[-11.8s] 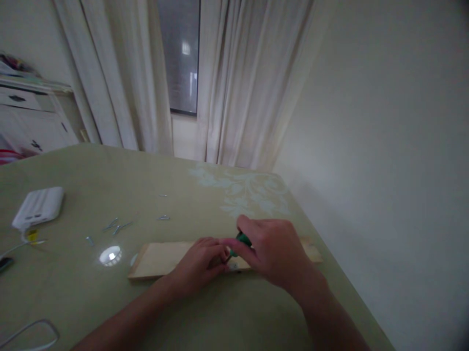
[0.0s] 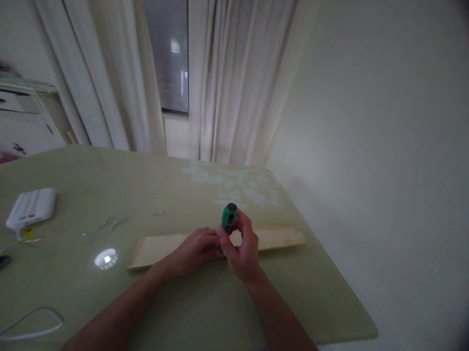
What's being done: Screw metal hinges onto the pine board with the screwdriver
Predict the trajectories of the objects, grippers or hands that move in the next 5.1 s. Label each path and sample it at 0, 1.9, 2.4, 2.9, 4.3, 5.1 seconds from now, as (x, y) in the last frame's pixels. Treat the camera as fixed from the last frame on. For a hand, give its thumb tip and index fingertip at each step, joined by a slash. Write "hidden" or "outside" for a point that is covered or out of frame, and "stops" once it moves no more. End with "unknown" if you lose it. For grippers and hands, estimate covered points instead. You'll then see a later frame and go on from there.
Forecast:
green-handled screwdriver: (228, 222) (226, 219) (228, 219) (230, 218) (253, 216) (253, 218)
small silver screw: hidden hidden hidden (218, 248) (220, 248) (174, 228)
right hand: (222, 230)/(231, 208) (221, 231)/(230, 207) (224, 231)/(232, 209) (227, 226)/(234, 205) (257, 206)/(261, 205) (254, 208)/(264, 204)

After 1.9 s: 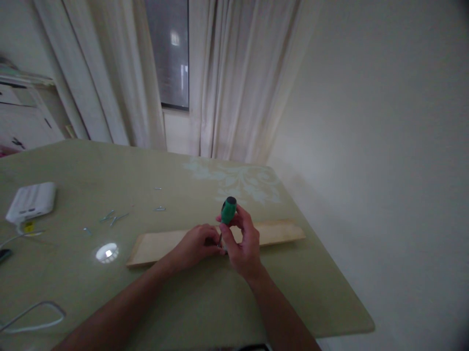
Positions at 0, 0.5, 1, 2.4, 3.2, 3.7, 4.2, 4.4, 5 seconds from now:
green-handled screwdriver: (227, 215) (229, 216) (231, 215) (254, 213) (254, 214) (249, 213) (247, 213) (245, 216) (241, 221)
small silver screw: hidden hidden (219, 244) (221, 244) (174, 224) (150, 213) stops
right hand: (222, 227)/(231, 204) (225, 227)/(233, 205) (228, 222)/(236, 202) (258, 203)/(262, 202) (255, 204)/(265, 201) (243, 209)/(256, 202) (240, 211)/(254, 202) (237, 216)/(248, 204) (237, 208)/(249, 200)

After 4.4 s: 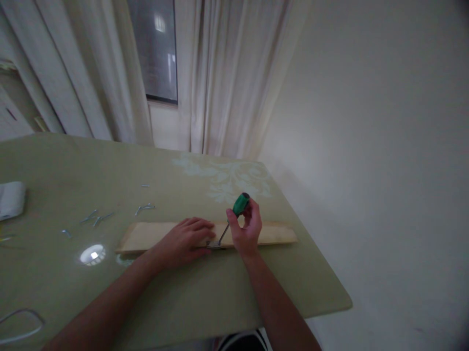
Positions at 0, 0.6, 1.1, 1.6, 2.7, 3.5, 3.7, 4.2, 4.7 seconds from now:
green-handled screwdriver: (237, 211) (232, 216) (225, 221) (228, 221) (227, 219) (228, 224) (229, 222) (229, 221) (234, 221)
pine board: (212, 235) (212, 236) (205, 239) stops
left hand: (208, 250)/(214, 239) (217, 247)/(219, 241) stops
right hand: (229, 210)/(240, 198) (229, 203)/(240, 195) (221, 212)/(231, 203) (221, 214)/(235, 214) (228, 224)/(226, 214) (219, 218)/(225, 215) (220, 218)/(227, 213) (217, 211)/(231, 210) (221, 203)/(241, 213)

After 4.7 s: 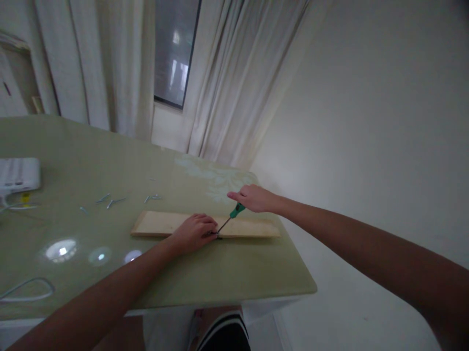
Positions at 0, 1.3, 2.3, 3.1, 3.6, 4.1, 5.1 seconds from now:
green-handled screwdriver: (234, 213) (236, 214) (229, 213) (234, 218) (222, 225) (222, 226) (226, 220)
right hand: (227, 197)/(240, 208) (230, 205)/(236, 208) (223, 211)/(231, 205) (234, 218)/(241, 212) (221, 214)/(225, 213) (224, 219)/(227, 218) (220, 207)/(220, 207)

